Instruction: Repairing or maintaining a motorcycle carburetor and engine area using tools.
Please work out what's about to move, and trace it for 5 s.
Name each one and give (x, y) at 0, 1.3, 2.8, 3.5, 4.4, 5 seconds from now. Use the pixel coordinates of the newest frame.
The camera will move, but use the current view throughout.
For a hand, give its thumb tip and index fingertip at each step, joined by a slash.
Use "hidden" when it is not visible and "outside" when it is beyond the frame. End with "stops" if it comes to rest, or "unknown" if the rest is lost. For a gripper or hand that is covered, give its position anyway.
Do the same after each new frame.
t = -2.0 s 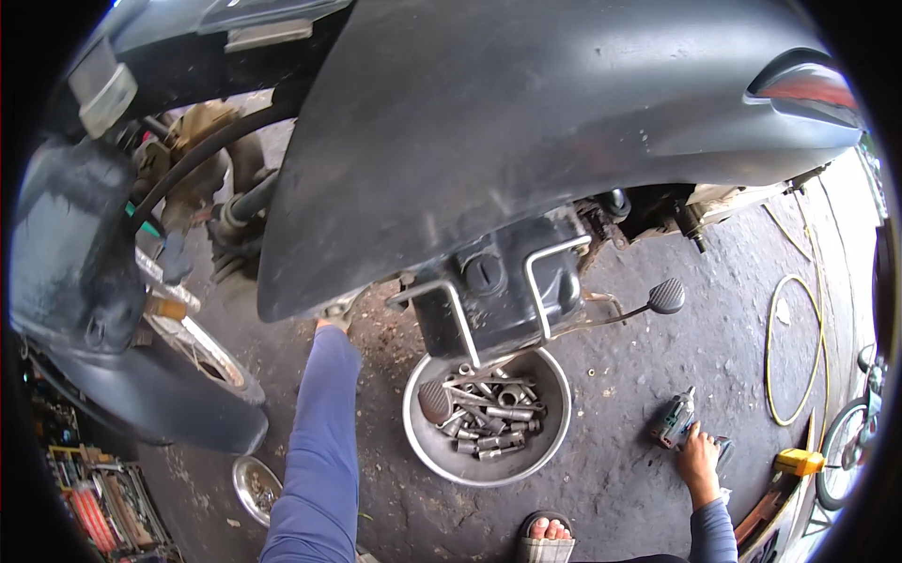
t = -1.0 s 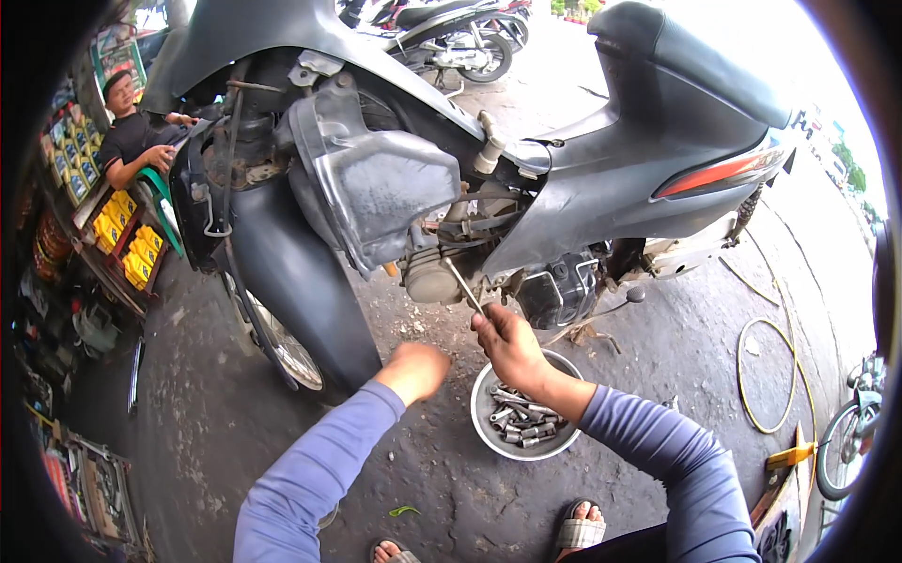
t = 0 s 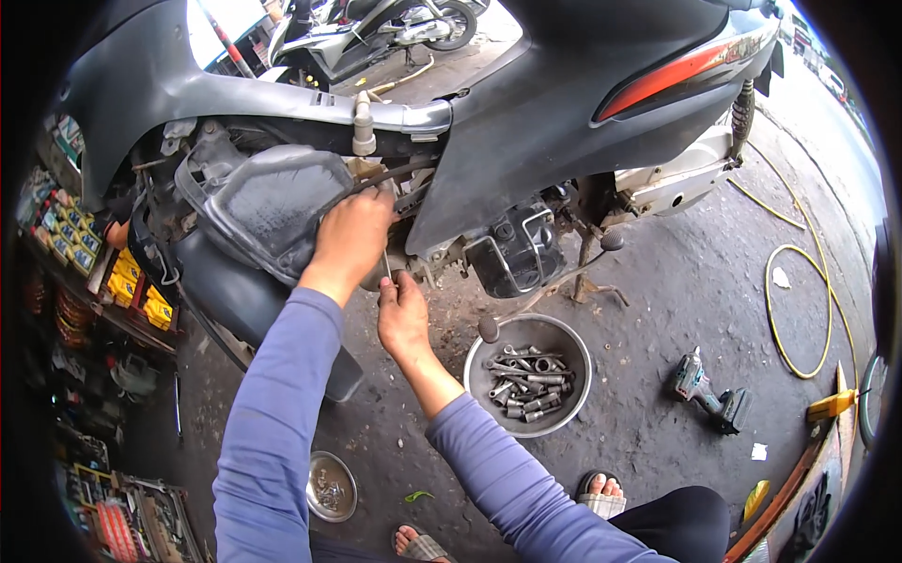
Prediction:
slim steel combination wrench: (388, 265) (384, 254) hidden (385, 245) (380, 246) hidden
left hand: (388, 216)/(387, 199) (359, 228)/(390, 188) (363, 229)/(389, 186) (366, 230)/(391, 187) (360, 224)/(388, 191) (358, 220)/(386, 190)
right hand: (387, 277)/(388, 286) (381, 276)/(384, 281) (346, 269)/(344, 278) (374, 261)/(367, 281) (375, 252)/(370, 281) (341, 254)/(334, 268)

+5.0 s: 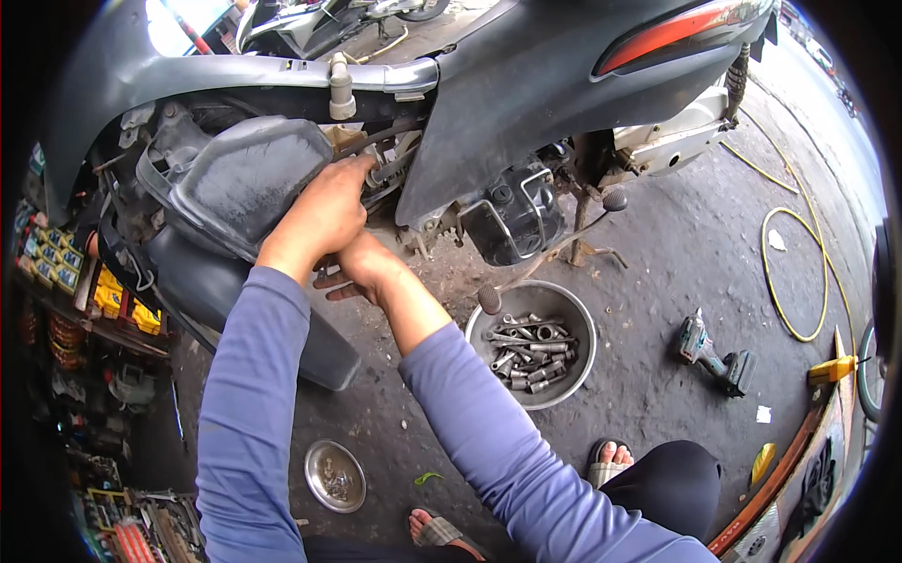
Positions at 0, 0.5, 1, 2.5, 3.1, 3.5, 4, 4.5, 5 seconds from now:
slim steel combination wrench: hidden hidden (376, 217) (354, 224) (382, 225) (376, 227) (370, 230) (363, 232) (362, 232)
left hand: (340, 194)/(368, 159) (344, 197)/(370, 160) (344, 200)/(370, 163) (347, 342)/(343, 333) (358, 200)/(371, 151) (351, 195)/(373, 147) (346, 191)/(371, 147) stops
right hand: (324, 232)/(318, 248) (339, 244)/(330, 262) (356, 233)/(374, 242) (352, 230)/(330, 257) (381, 232)/(389, 261) (342, 236)/(334, 264) (308, 236)/(297, 249) (349, 240)/(342, 270) (316, 240)/(312, 261)

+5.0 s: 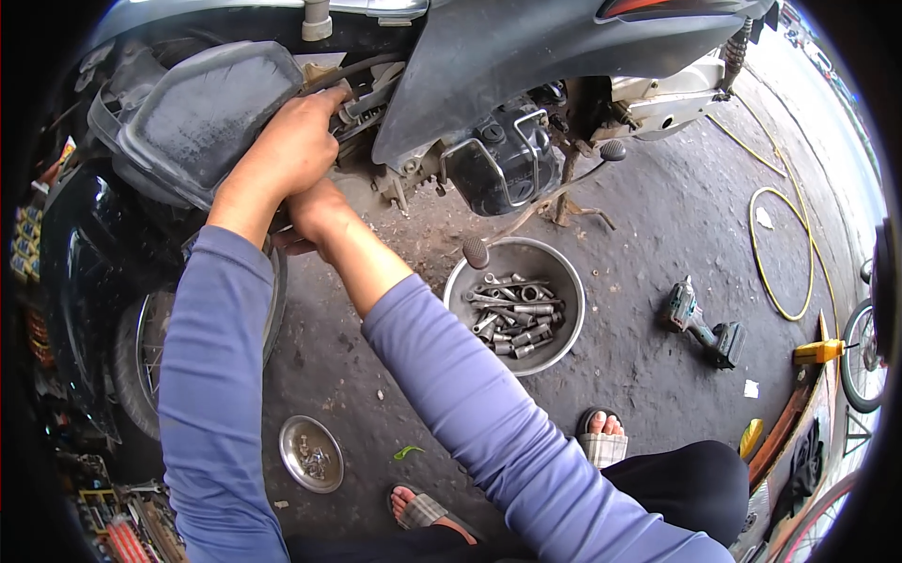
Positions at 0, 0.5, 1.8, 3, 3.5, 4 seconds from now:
slim steel combination wrench: (334, 178) (332, 178) hidden (457, 423) stops
left hand: (311, 128)/(341, 87) (315, 132)/(341, 92) (350, 140)/(354, 144) (350, 178)/(336, 145) (343, 127)/(350, 96) (349, 126)/(355, 98)
right hand: (282, 190)/(277, 214) (319, 188)/(316, 213) (367, 136)/(370, 121) (383, 112)/(391, 110) (375, 106)/(384, 114) (374, 107)/(382, 115)

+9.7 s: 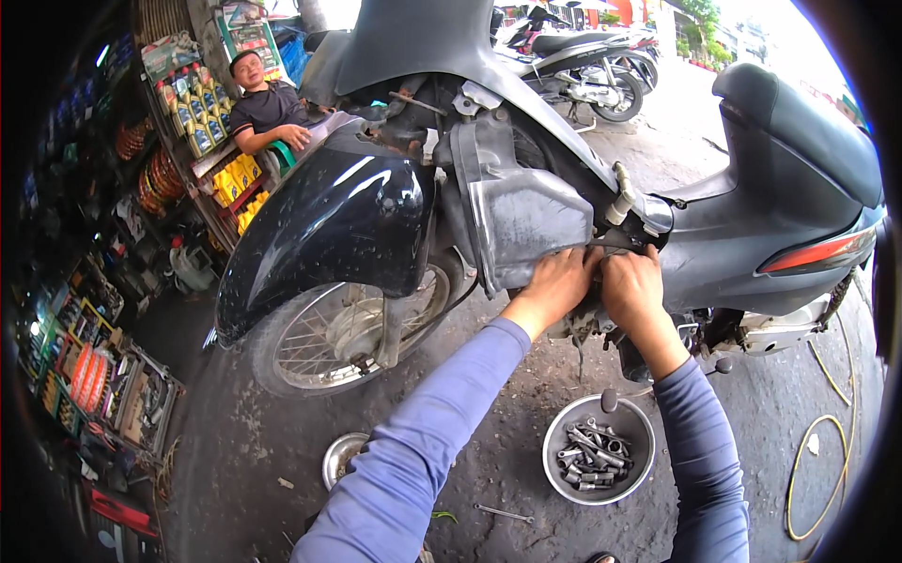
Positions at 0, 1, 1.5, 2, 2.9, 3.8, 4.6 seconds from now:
left hand: (583, 271)/(590, 253) (572, 268)/(583, 249) (576, 263)/(587, 244) (577, 263)/(587, 244) (590, 304)/(590, 282) (574, 295)/(575, 279) (600, 287)/(594, 263)
right hand: (612, 269)/(611, 276) (605, 263)/(606, 274) (604, 268)/(605, 274) (608, 266)/(607, 273) (582, 272)/(588, 265) (583, 262)/(584, 259) (617, 273)/(610, 268)

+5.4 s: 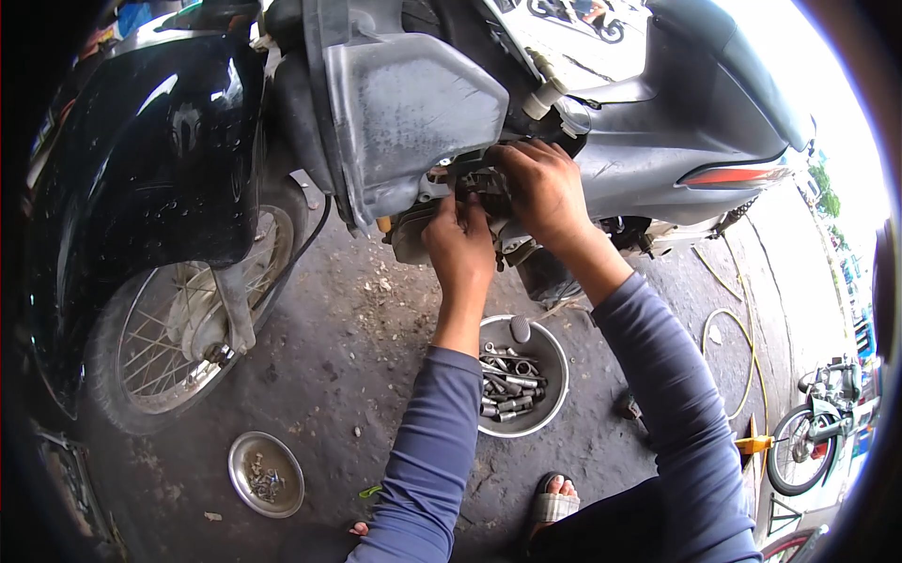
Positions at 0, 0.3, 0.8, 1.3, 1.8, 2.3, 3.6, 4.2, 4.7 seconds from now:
left hand: (472, 202)/(465, 182) (453, 178)/(455, 171) (444, 179)/(444, 177) (444, 195)/(435, 194) (462, 194)/(447, 189) (466, 205)/(456, 190) (485, 266)/(473, 223) (330, 517)/(332, 508) (492, 383)/(497, 348)
right hand: (508, 177)/(498, 157) (500, 176)/(496, 164) (491, 166)/(489, 158) (489, 176)/(487, 163) (488, 173)/(484, 168) (493, 165)/(496, 170) (495, 182)/(493, 171) (514, 335)/(514, 329) (533, 390)/(521, 379)

